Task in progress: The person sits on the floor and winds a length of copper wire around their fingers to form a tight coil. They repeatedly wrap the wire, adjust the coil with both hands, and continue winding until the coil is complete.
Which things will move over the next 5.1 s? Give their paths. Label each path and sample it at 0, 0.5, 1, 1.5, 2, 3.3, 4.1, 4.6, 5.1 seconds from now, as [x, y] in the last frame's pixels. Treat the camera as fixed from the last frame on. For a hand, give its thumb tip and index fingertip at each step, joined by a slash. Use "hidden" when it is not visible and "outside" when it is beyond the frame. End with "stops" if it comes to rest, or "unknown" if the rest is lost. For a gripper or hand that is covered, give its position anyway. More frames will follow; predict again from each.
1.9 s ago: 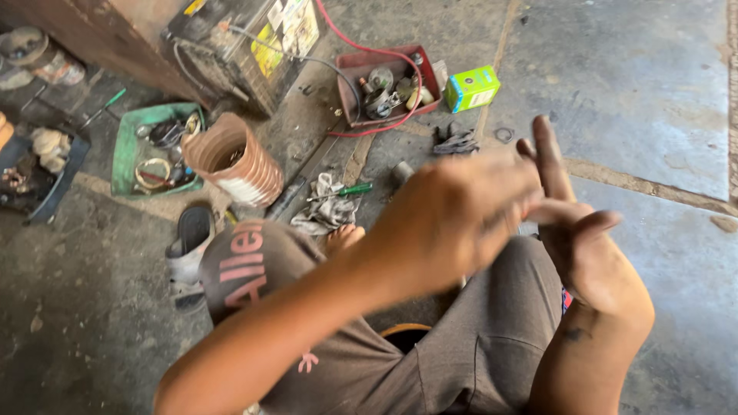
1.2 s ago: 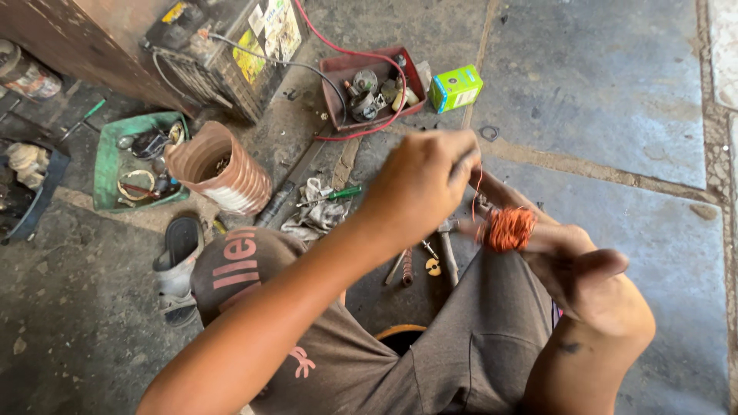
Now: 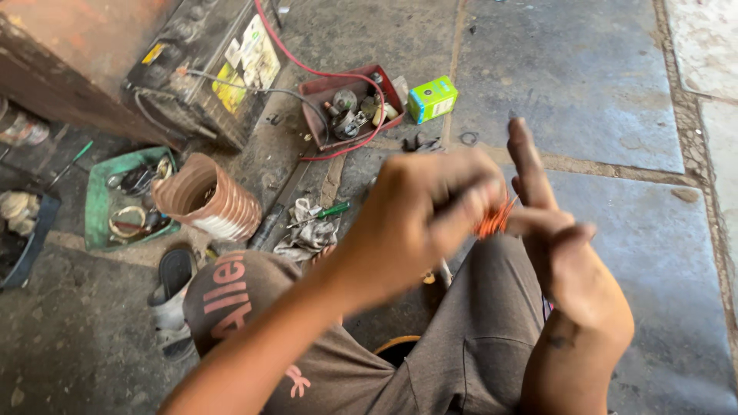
copper wire coil: [496, 219] [493, 239] [508, 190] [501, 276] [485, 229] [509, 182] [494, 192] [477, 184] [498, 193]
left hand: [484, 190]/[484, 201] [459, 162]/[457, 173] [494, 230]/[482, 231] [482, 220]/[466, 238] [475, 184]/[454, 196] [506, 229]/[477, 224] [482, 187]/[492, 211] [469, 177]/[469, 204] [500, 204]/[501, 237]
right hand: [591, 224]/[469, 208] [606, 277]/[468, 242] [599, 221]/[484, 188] [632, 262]/[482, 289] [557, 258]/[464, 225] [576, 220]/[476, 165] [554, 234]/[448, 183] [554, 234]/[438, 178] [575, 250]/[465, 181]

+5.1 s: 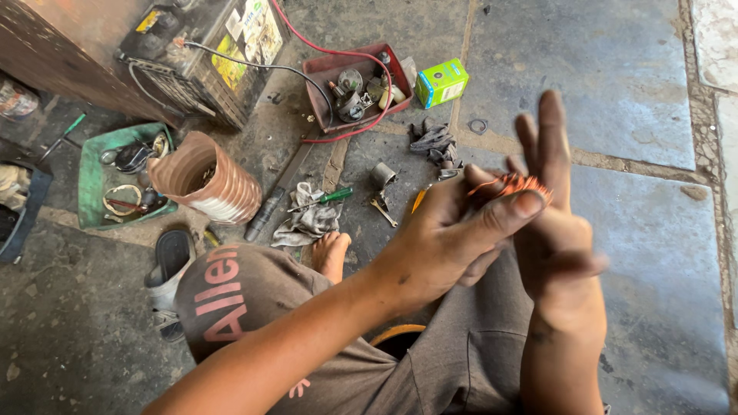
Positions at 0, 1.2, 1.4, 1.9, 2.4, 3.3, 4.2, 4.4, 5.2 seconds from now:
copper wire coil: [519, 189] [463, 233] [482, 170] [568, 190] [498, 268] [599, 181] [585, 171] [547, 295] [519, 155]
left hand: [524, 202]/[518, 235] [476, 205]/[449, 197] [487, 185]/[461, 182] [505, 225]/[503, 220] [476, 233]/[466, 230] [558, 247]/[552, 257] [538, 227]/[525, 234] [532, 231]/[530, 240] [483, 166]/[477, 186]
right hand: [602, 256]/[481, 174] [494, 264]/[477, 245] [513, 213]/[461, 191] [730, 219]/[558, 186] [595, 269]/[489, 259] [727, 233]/[548, 145] [702, 250]/[573, 130] [722, 286]/[539, 267] [616, 146]/[500, 145]

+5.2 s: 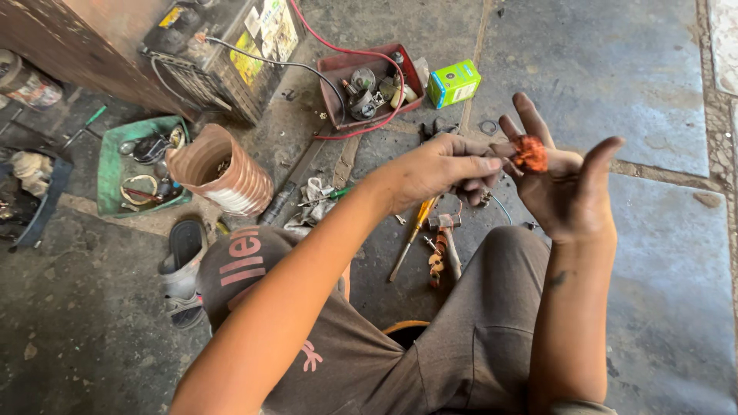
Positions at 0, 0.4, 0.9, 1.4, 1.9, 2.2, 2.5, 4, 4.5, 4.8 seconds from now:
copper wire coil: [529, 154] [509, 153] [503, 185] [499, 144] [510, 180] [464, 185] [487, 134] [545, 150] [502, 147] [547, 118]
left hand: [493, 165]/[486, 184] [486, 181]/[484, 194] [473, 163]/[470, 180] [483, 158]/[478, 145] [489, 182]/[486, 200] [465, 163]/[458, 165] [477, 153]/[474, 170] [511, 132]/[500, 156] [500, 133]/[499, 106] [508, 160]/[506, 156]
right hand: [627, 147]/[510, 144] [605, 141]/[486, 142] [552, 163]/[489, 185] [576, 149]/[494, 120] [590, 161]/[487, 164] [479, 170]/[491, 129] [568, 132]/[469, 127] [648, 140]/[529, 141] [538, 149]/[549, 95] [627, 138]/[543, 97]

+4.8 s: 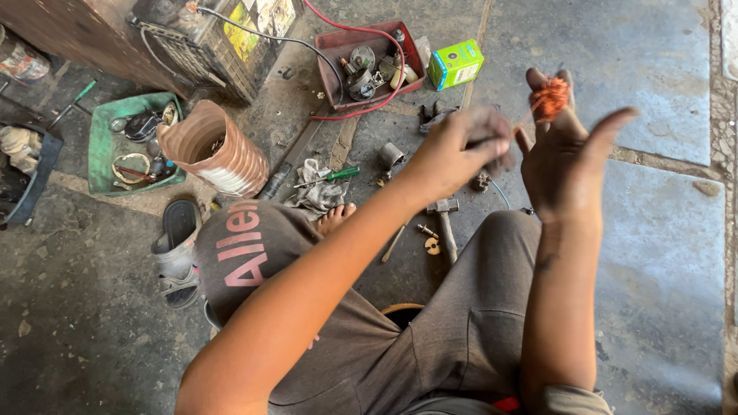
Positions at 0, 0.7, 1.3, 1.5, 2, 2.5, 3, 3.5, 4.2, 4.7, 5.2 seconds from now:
copper wire coil: [550, 99] [485, 146] [550, 150] [502, 186] [546, 122] [516, 114] [463, 164] [527, 108] [598, 134] [646, 179] [705, 235]
small black bobbin with copper winding: [417, 233] [417, 233] [417, 233] [417, 233] [417, 233] [417, 233] [417, 233] [417, 233] [411, 226] [410, 224] [587, 133]
left hand: [509, 142]/[507, 138] [487, 121]/[465, 114] [492, 125]/[492, 147] [507, 141]/[495, 148] [504, 149]/[481, 155] [494, 150]/[473, 156] [475, 74]/[455, 90] [491, 123]/[488, 95] [426, 264]/[414, 227] [411, 211]/[414, 215] [515, 133]/[532, 133]
right hand: [632, 119]/[547, 78] [512, 135]/[528, 88] [682, 112]/[537, 125] [570, 157]/[493, 203] [670, 121]/[525, 99] [614, 115]/[494, 106] [489, 143]/[481, 108] [546, 112]/[513, 102] [612, 155]/[578, 144] unknown

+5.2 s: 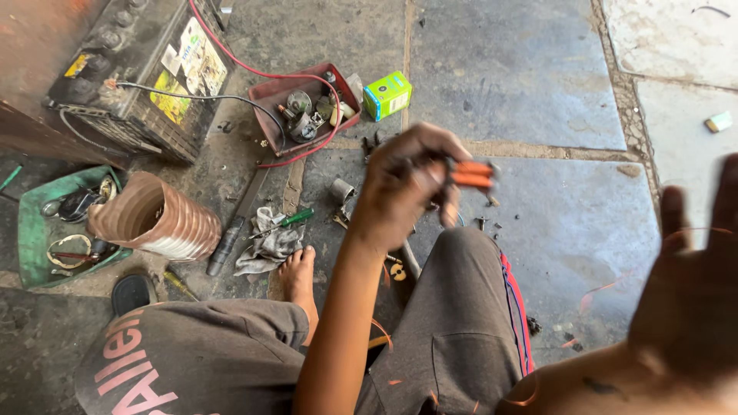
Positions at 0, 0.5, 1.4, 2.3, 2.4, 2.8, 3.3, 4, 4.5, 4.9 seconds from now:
copper wire coil: [607, 235] [678, 290] [717, 347] [670, 223] [655, 204] [585, 177] [541, 174] [512, 340] [557, 340] [564, 170]
small black bobbin with copper winding: [470, 175] [555, 277] [580, 314] [431, 156] [387, 158] [347, 288] hidden hidden hidden hidden
left hand: [439, 162]/[454, 159] [507, 293]/[527, 290] [567, 356]/[564, 276] [436, 158]/[426, 138] [388, 152]/[387, 149] [349, 264]/[345, 273] [486, 183]/[497, 165] [513, 305]/[501, 310] [531, 388]/[522, 376] [507, 242]/[510, 242]

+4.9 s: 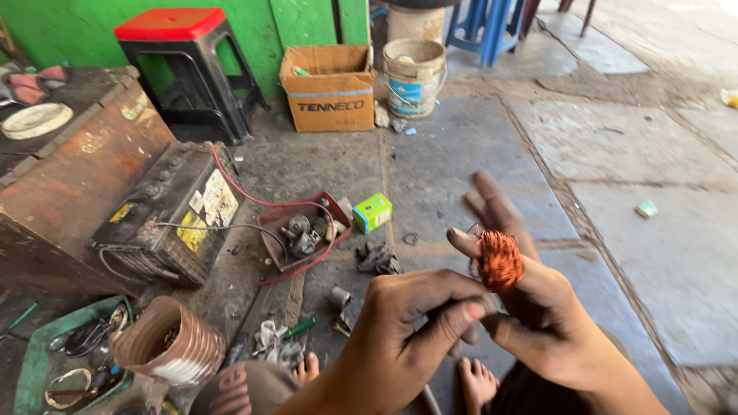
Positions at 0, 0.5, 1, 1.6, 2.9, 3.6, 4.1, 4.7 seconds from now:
copper wire coil: [499, 261] [457, 367] [460, 279] [488, 292] [503, 306] [508, 290] [476, 307] [479, 341]
left hand: [474, 317]/[478, 318] [434, 336]/[436, 332] [438, 320]/[434, 309] [470, 358]/[463, 359] [466, 347]/[471, 362] [478, 338]/[472, 342] [468, 321]/[457, 323] [468, 323]/[461, 331]
right hand: [486, 332]/[460, 249] [469, 388]/[474, 387] [472, 338]/[445, 274] [487, 350]/[452, 288] [491, 375]/[460, 292] [507, 355]/[476, 282] [502, 354]/[465, 314] [497, 363]/[476, 336]

